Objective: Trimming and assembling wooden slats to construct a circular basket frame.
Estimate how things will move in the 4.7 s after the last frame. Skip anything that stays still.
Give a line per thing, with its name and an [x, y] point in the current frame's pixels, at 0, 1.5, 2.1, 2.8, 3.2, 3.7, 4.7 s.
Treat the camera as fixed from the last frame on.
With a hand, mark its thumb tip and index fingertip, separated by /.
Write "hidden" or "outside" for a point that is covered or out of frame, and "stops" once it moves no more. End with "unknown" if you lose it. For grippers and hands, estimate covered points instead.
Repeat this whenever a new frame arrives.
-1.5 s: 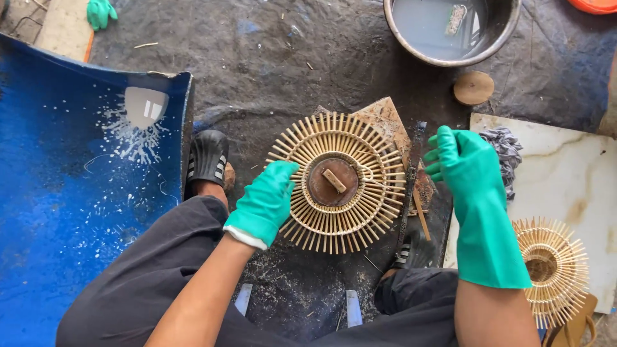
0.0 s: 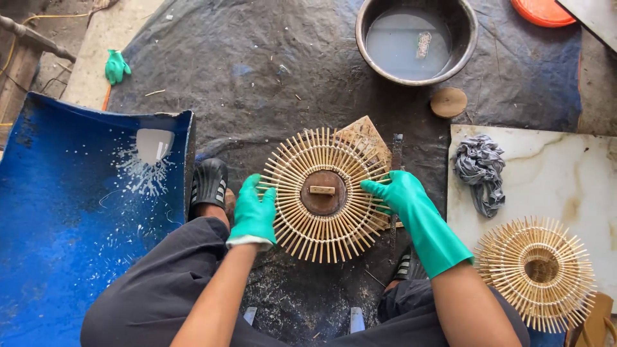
round slatted basket frame with wooden center disc: [324, 194] [318, 190] [321, 187] [312, 189] [309, 183] [316, 188] [320, 185]
long dark metal blade: [396, 166] [396, 166] [401, 170] [440, 194] [495, 324] [394, 301] [394, 293]
left hand: [273, 190]/[261, 174] [322, 211]/[316, 167] [329, 210]/[309, 165] [319, 191]/[310, 173] [317, 179]/[318, 168] [337, 206]/[332, 167] [340, 205]/[346, 181]
right hand: [362, 184]/[374, 188] [359, 195]/[375, 213] [381, 198]/[404, 192] [434, 212]/[422, 194] [485, 315]/[459, 278] [400, 264]/[390, 249] [393, 256]/[385, 242]

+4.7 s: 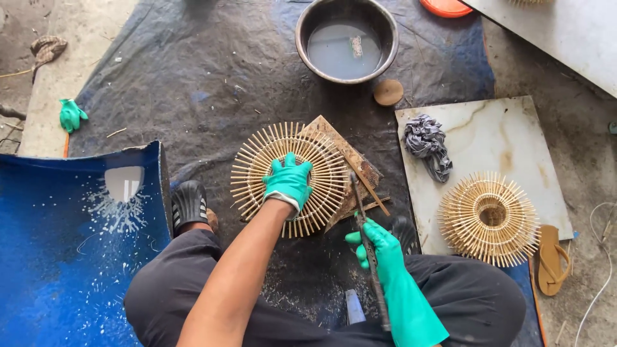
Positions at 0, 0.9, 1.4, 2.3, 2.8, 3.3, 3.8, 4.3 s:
long dark metal blade: [370, 253] [368, 255] [371, 243] [371, 250] [370, 243] [369, 254] [356, 266] [364, 251]
left hand: [310, 192]/[311, 170] [311, 190]/[311, 168] [309, 191]/[308, 159] [308, 191]/[307, 162] [309, 191]/[315, 166] [314, 192]/[311, 162] [315, 191]/[310, 160] [316, 190]/[302, 155]
right hand: [365, 226]/[357, 218] [363, 230]/[354, 227] [371, 224]/[365, 216] [364, 226]/[358, 223] [371, 221]/[369, 213] [370, 229]/[366, 220] [357, 241]/[354, 232] [366, 226]/[363, 217]

